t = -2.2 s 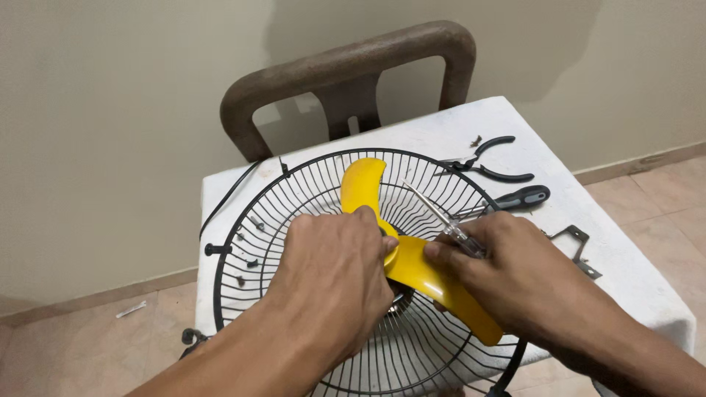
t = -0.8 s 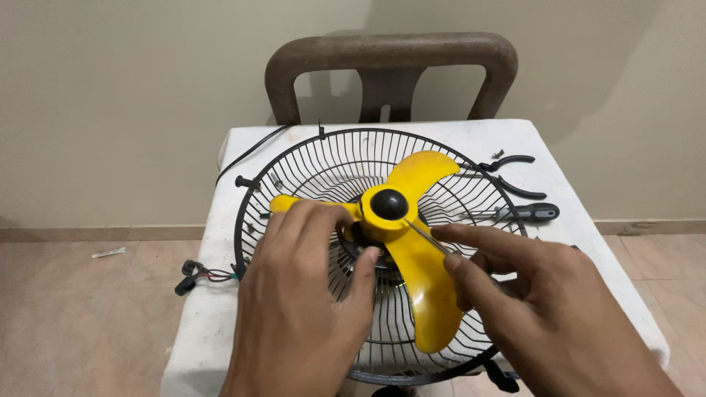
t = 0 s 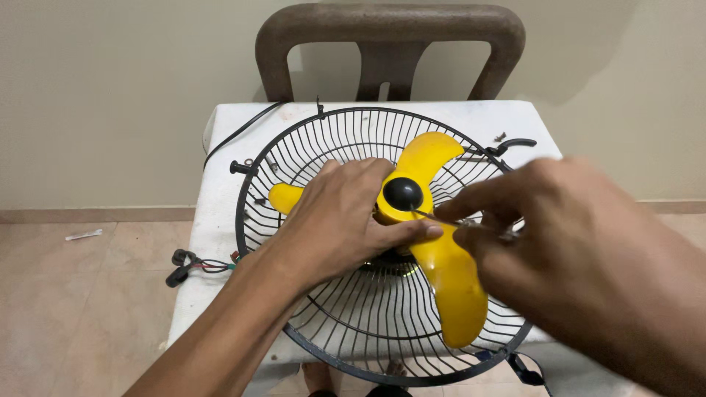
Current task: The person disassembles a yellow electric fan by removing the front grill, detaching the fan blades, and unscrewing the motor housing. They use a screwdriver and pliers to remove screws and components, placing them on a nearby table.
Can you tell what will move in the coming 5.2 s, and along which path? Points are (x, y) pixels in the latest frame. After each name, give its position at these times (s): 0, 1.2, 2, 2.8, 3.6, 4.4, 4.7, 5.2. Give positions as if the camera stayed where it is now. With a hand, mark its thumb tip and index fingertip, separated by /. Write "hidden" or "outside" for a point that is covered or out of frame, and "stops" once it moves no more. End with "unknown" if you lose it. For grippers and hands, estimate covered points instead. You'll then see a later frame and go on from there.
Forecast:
clear-handled tester screwdriver: (459, 225) (457, 223) (468, 238) (491, 204) (497, 209) stops
black-handled needle-nose pliers: (496, 156) (496, 156) (496, 156) (496, 156) (503, 154) (466, 193) (473, 186) (477, 167)
left hand: (437, 239)/(384, 204) (428, 231)/(386, 220) (425, 237)/(386, 218) (438, 230)/(393, 215) (439, 223)/(396, 211) (434, 222)/(389, 212) (434, 221)/(390, 211) (436, 232)/(393, 219)
right hand: (478, 231)/(444, 212) (482, 268)/(458, 241) (460, 269)/(448, 235) (493, 213)/(500, 196) (509, 180)/(511, 143) (478, 230)/(484, 186) (472, 224)/(472, 164) (489, 196)/(469, 154)

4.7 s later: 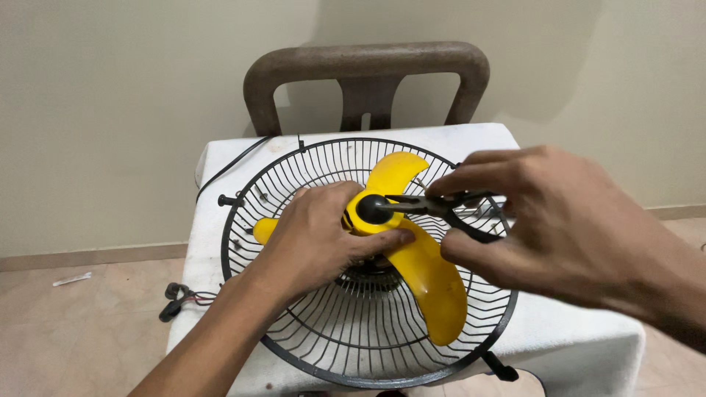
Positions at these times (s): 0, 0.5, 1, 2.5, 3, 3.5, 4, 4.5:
yellow three-blade fan propeller: (374, 212) (376, 217) (379, 216) (377, 215) (379, 215) (379, 218) (390, 220) (389, 215)
black wire fan grille with motor: (370, 260) (370, 260) (370, 260) (370, 260) (370, 260) (370, 260) (384, 271) (382, 265)
black-handled needle-nose pliers: (443, 206) (444, 188) (452, 231) (526, 235) (520, 159) (449, 245) (436, 260) (429, 265)
left hand: (409, 240)/(369, 232) (411, 250)/(372, 240) (411, 251)/(373, 239) (408, 251)/(373, 236) (409, 250)/(378, 239) (411, 254)/(377, 238) (409, 248)/(375, 237) (408, 243)/(373, 225)
right hand: (442, 240)/(441, 186) (456, 214)/(438, 177) (474, 266)/(456, 218) (512, 247)/(531, 221) (520, 167)/(522, 144) (454, 269)/(454, 225) (422, 294)/(442, 242) (425, 341)/(442, 230)

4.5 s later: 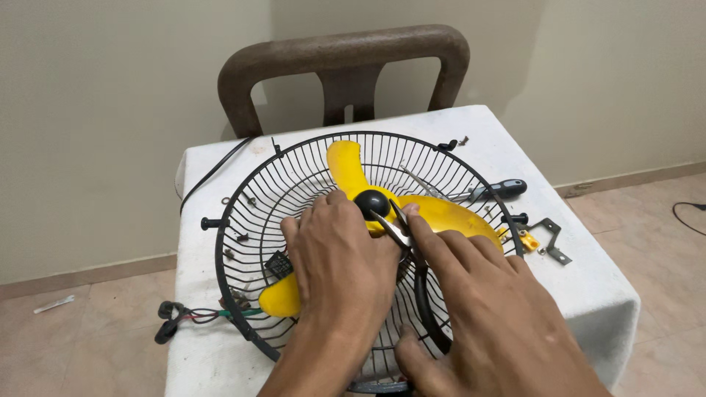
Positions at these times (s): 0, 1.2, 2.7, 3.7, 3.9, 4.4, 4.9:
yellow three-blade fan propeller: (372, 207) (379, 212) (372, 208) (384, 215) (384, 218) (388, 220) (392, 219)
black wire fan grille with motor: (370, 259) (377, 261) (372, 258) (380, 257) (380, 262) (384, 263) (390, 263)
black-handled needle-nose pliers: (416, 254) (410, 255) (404, 248) (446, 261) (437, 257) (431, 257) (430, 258)
left hand: (394, 233)/(356, 219) (390, 230)/(366, 238) (390, 235)/(362, 241) (415, 243)/(383, 253) (415, 242)/(381, 253) (420, 244)/(382, 245) (412, 246)/(385, 255)
right hand: (419, 330)/(426, 217) (432, 305)/(424, 241) (396, 311)/(417, 217) (464, 330)/(446, 233) (447, 328)/(437, 230) (447, 336)/(436, 229) (456, 331)/(438, 227)

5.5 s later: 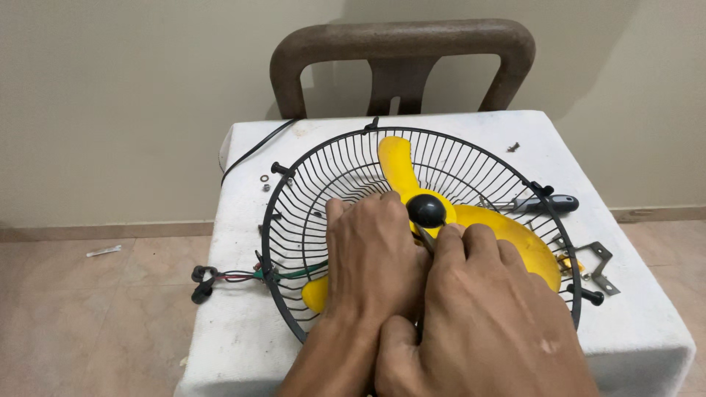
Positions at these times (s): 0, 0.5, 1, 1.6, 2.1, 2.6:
black-handled needle-nose pliers: (434, 249) (442, 254) (443, 254) (458, 262) (480, 252) (481, 257)
left hand: (419, 236)/(403, 243) (444, 230)/(407, 247) (443, 238)/(410, 244) (448, 245)/(410, 258) (451, 245)/(412, 255) (450, 247)/(411, 246)
right hand: (415, 325)/(467, 260) (421, 334)/(469, 230) (428, 333)/(469, 239) (461, 337)/(465, 226) (500, 331)/(474, 223) (498, 333)/(469, 220)

